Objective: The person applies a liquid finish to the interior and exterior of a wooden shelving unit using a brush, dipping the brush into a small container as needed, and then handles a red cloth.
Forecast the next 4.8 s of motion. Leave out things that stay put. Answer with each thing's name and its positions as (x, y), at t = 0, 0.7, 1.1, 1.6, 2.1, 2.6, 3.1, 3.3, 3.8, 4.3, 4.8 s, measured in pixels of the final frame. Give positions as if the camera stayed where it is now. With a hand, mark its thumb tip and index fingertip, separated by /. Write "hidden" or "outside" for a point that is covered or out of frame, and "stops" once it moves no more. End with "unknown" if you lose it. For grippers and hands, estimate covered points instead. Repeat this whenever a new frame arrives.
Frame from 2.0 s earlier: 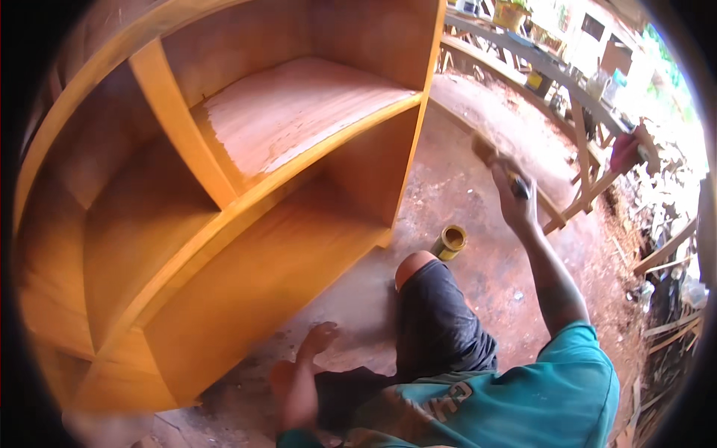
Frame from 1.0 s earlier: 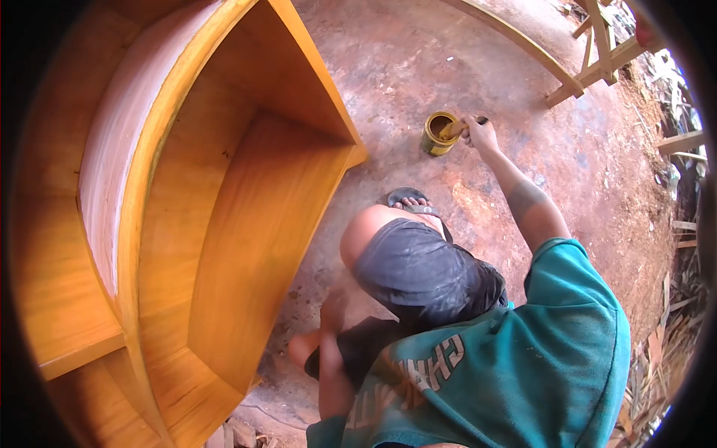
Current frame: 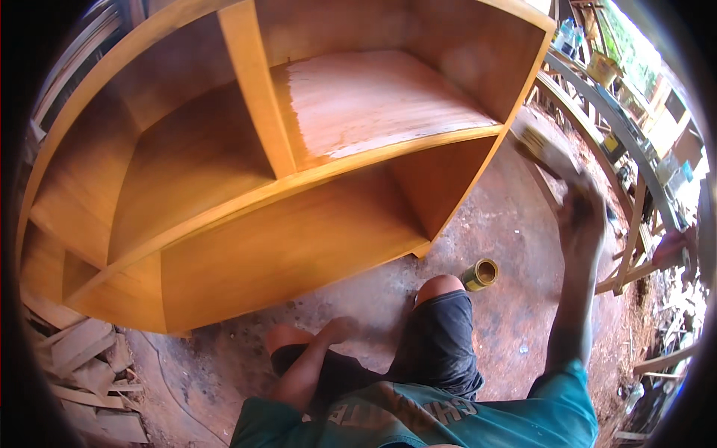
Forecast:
paintbrush with yellow and black handle: (560, 168) (320, 46) (325, 50) (388, 31) (334, 38) (378, 25) (398, 34) (317, 38) (403, 32) (337, 46) (349, 40)
right hand: (587, 189)/(577, 174) (329, 32)/(335, 46) (330, 30)/(333, 39) (325, 30)/(326, 33) (323, 32)/(323, 31) (343, 34)/(345, 40) (369, 30)/(373, 25) (309, 42)/(314, 47) (368, 31)/(372, 31) (366, 49)/(367, 54) (319, 41)/(330, 53)

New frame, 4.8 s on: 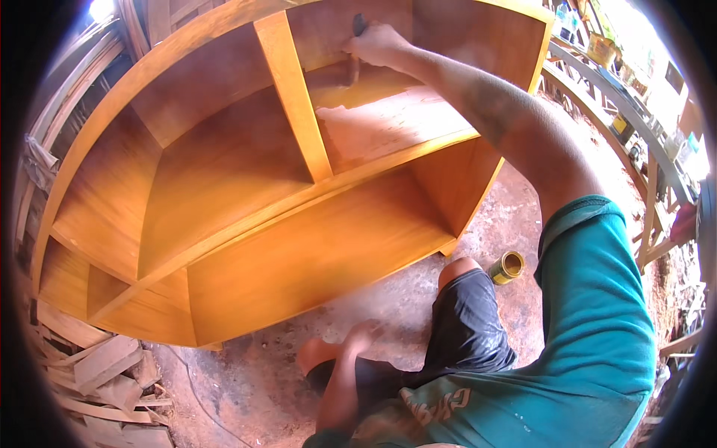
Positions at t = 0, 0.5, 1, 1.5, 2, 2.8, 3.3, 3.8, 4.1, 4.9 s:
paintbrush with yellow and black handle: (356, 50) (407, 46) (378, 60) (399, 57) (331, 66) (417, 76) (345, 109) (425, 97) (459, 78) (474, 96)
left hand: (382, 331)/(377, 325) (383, 332)/(380, 326) (386, 332)/(382, 326) (379, 334)/(375, 327) (389, 333)/(385, 325) (413, 344)/(408, 332) (405, 343)/(396, 333) (412, 338)/(401, 327) unknown
right hand: (328, 53)/(339, 65) (400, 55)/(411, 57) (352, 52)/(359, 64) (389, 59)/(401, 61) (335, 71)/(350, 73) (395, 84)/(404, 93) (348, 96)/(350, 114) (415, 79)/(410, 86) (459, 81)/(464, 72) (453, 86)/(445, 91)

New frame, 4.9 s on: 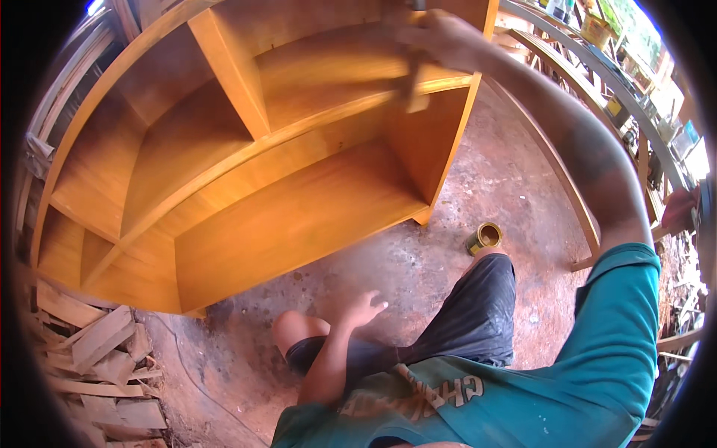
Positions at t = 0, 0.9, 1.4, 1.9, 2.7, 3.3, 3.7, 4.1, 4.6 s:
paintbrush with yellow and black handle: (417, 54) (446, 223) (306, 197) (328, 188) (134, 208) (91, 181) (121, 175) (308, 233) (447, 222)
left hand: (385, 305)/(377, 294) (393, 322)/(387, 313) (394, 312)/(388, 302) (391, 315)/(387, 308) (391, 304)/(383, 297) (383, 303)/(373, 297) (384, 303)/(375, 297) (390, 312)/(382, 305) (377, 322)/(381, 311)
right hand: (390, 45)/(389, 52) (446, 218)/(441, 217) (311, 210)/(303, 191) (307, 208)/(311, 197) (125, 214)/(131, 203) (75, 178)/(79, 185) (120, 180)/(122, 183) (324, 233)/(310, 230) (455, 224)/(447, 221)

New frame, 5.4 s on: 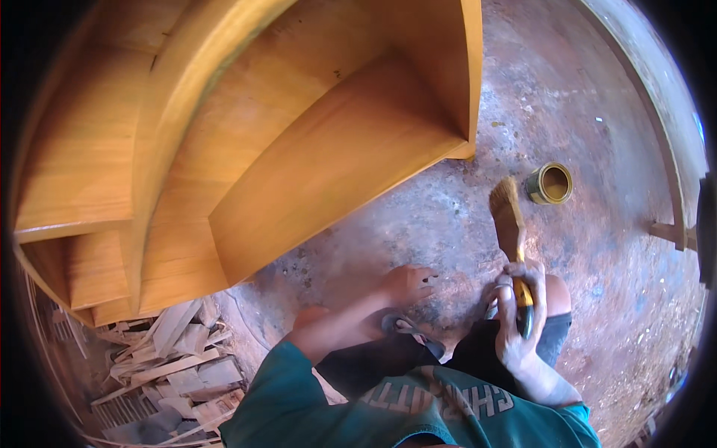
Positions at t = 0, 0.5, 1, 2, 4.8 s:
paintbrush with yellow and black handle: (516, 260) (499, 316) (546, 412) hidden hidden
left hand: (432, 291)/(435, 276) (409, 309)/(415, 291) (341, 411)/(351, 385) (656, 364)/(630, 354) unknown
right hand: (502, 292)/(508, 274) (477, 346)/(491, 326) (513, 439)/(534, 424) unknown

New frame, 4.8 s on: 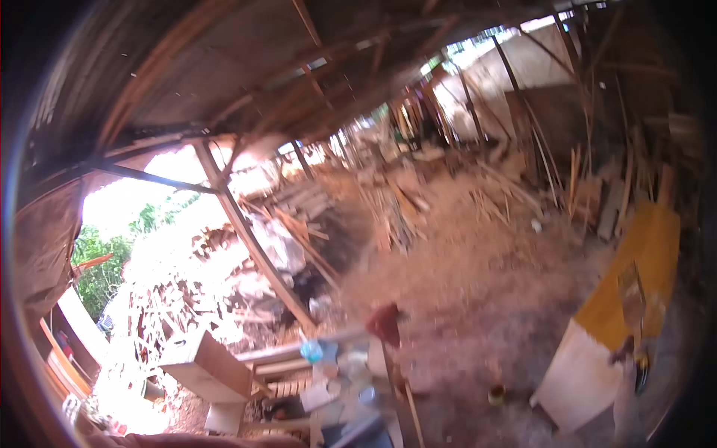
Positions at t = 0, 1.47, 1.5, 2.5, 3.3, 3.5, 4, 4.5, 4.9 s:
paintbrush with yellow and black handle: (639, 330) (538, 393) (536, 397) (510, 381) (528, 386) (566, 371) (541, 402) (589, 358) (548, 391)
left hand: outside (439, 412)/(422, 392) (448, 399)/(435, 389) (474, 428)/(472, 427) (465, 427)/(462, 426) (471, 423)/(468, 422) stops
right hand: (605, 364)/(610, 352) (533, 399)/(537, 394) (532, 402)/(536, 397) (510, 379)/(511, 381) (537, 384)/(533, 385) (571, 378)/(569, 371) (536, 408)/(539, 403) (585, 363)/(588, 354) (551, 391)/(553, 386)

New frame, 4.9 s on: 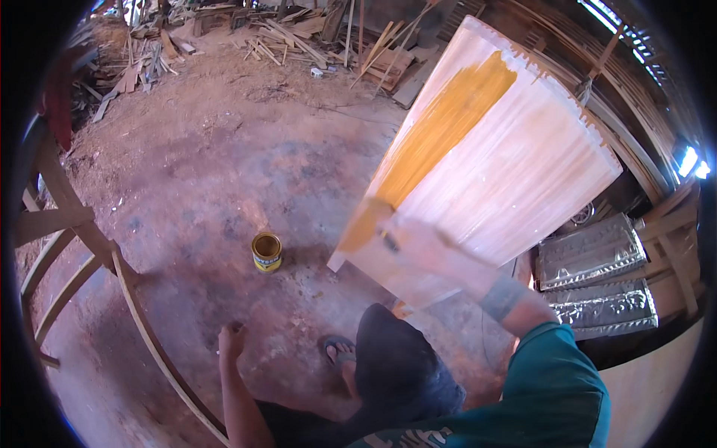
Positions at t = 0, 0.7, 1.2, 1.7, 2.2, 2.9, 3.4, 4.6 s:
paintbrush with yellow and black handle: (381, 227) (432, 126) (571, 179) (507, 94) (513, 236) (560, 99) (365, 280) (344, 269)
right hand: (391, 227)/(389, 215) (429, 132)/(432, 122) (553, 178)/(564, 169) (480, 111)/(495, 97) (518, 245)/(517, 234) (539, 112)/(541, 106) (360, 290)/(360, 278) (346, 274)/(346, 266)

